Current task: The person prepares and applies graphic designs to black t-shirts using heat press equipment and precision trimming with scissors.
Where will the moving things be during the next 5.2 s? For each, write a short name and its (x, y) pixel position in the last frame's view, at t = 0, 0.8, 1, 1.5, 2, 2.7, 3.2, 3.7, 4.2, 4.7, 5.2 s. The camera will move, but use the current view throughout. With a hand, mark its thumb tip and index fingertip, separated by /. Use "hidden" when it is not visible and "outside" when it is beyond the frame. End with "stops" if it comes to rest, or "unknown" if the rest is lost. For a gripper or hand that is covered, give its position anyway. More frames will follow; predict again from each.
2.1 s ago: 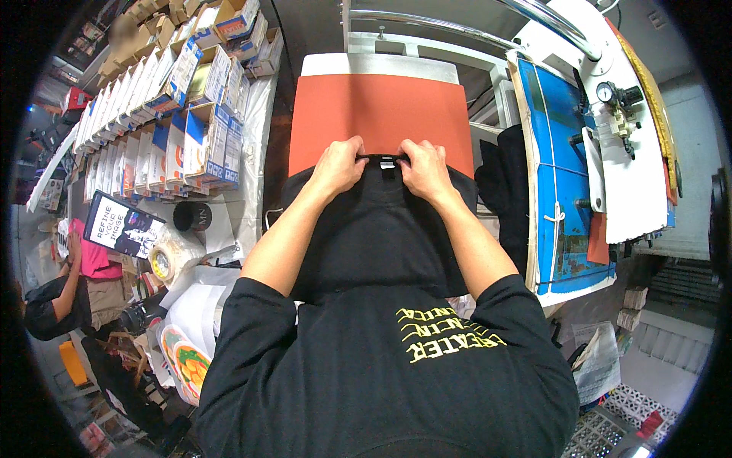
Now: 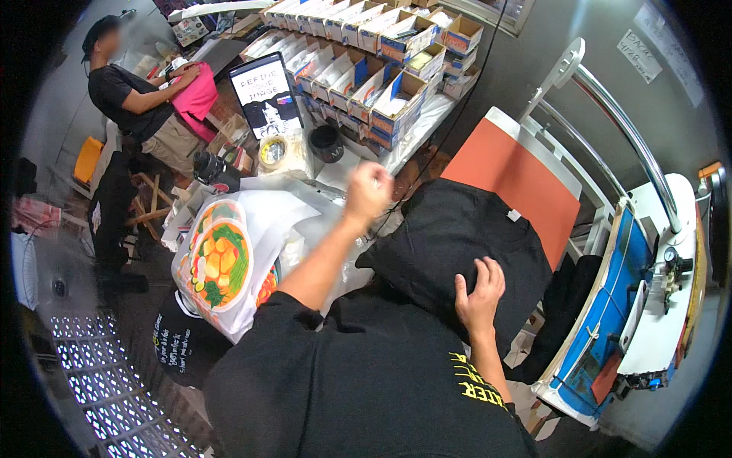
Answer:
left hand: (390, 176)/(387, 176) (283, 143)/(254, 137) (282, 142)/(254, 133) (313, 153)/(309, 145) (309, 144)/(306, 133) (311, 158)/(304, 139) (310, 150)/(297, 133) (307, 158)/(298, 141) (310, 160)/(300, 141) stops

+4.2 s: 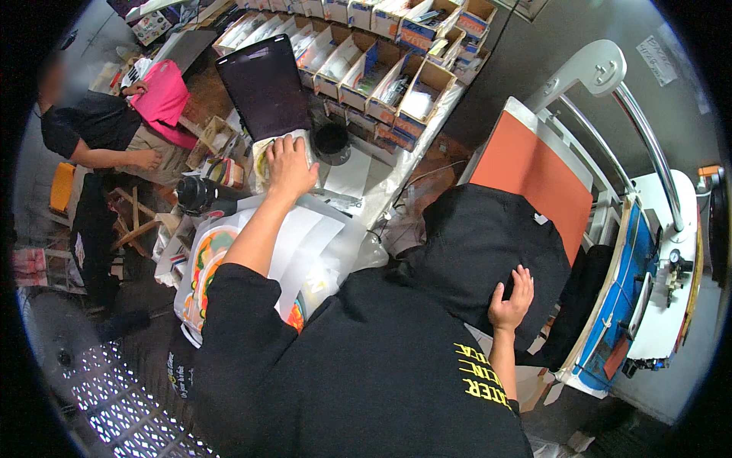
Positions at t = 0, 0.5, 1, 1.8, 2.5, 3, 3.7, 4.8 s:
left hand: (315, 164)/(300, 142) (316, 166)/(302, 141) (317, 167)/(303, 141) (274, 130)/(263, 129) (289, 152)/(278, 146) (295, 151)/(281, 137) (295, 130)/(284, 130) (291, 138)/(282, 139)

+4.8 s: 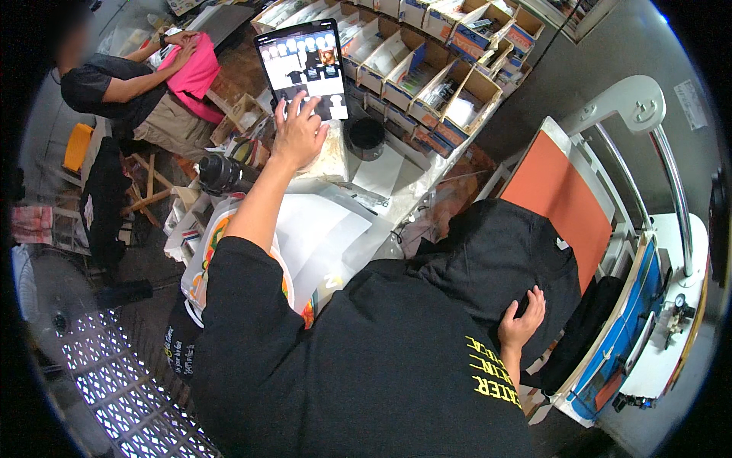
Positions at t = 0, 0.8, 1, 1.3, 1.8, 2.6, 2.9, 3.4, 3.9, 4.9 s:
left hand: (323, 126)/(314, 126) (310, 116)/(302, 119) (305, 117)/(296, 119) (305, 118)/(294, 117) (303, 119)/(288, 98) (319, 115)/(317, 91) (452, 224)/(456, 219) (487, 279)/(503, 266) (484, 280)/(501, 266) (489, 217)/(496, 214)
right hand: (516, 304)/(530, 291) (516, 303)/(530, 291) (516, 303)/(530, 291) (516, 303)/(531, 291) (517, 303)/(531, 291) (517, 303)/(531, 291) (514, 305)/(529, 293) (508, 303)/(524, 292) (547, 255)/(559, 246) (530, 250)/(547, 238)

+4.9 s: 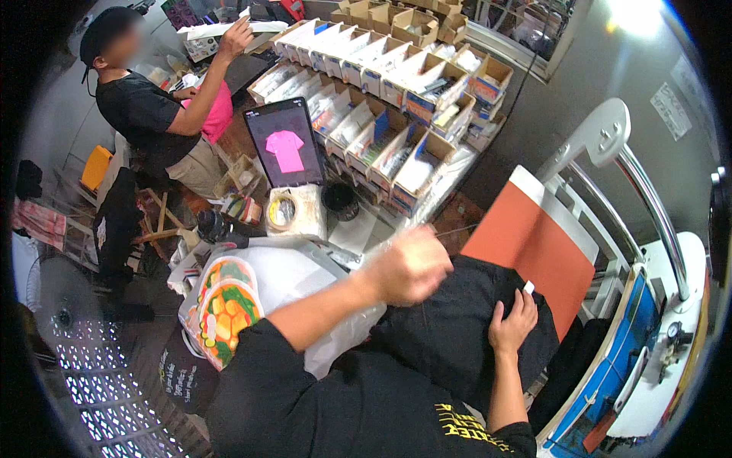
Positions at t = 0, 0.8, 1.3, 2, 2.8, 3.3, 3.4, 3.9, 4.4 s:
small printed neck label transfer: hidden hidden hidden hidden hidden hidden hidden (280, 100) (285, 69)
left hand: (439, 273)/(445, 270) (290, 99)/(285, 99) (287, 101)/(284, 99) (279, 99)/(281, 94) (279, 96)/(276, 88) (285, 102)/(285, 90) (282, 96)/(285, 90) (279, 92)/(273, 96) (275, 76)/(276, 80)

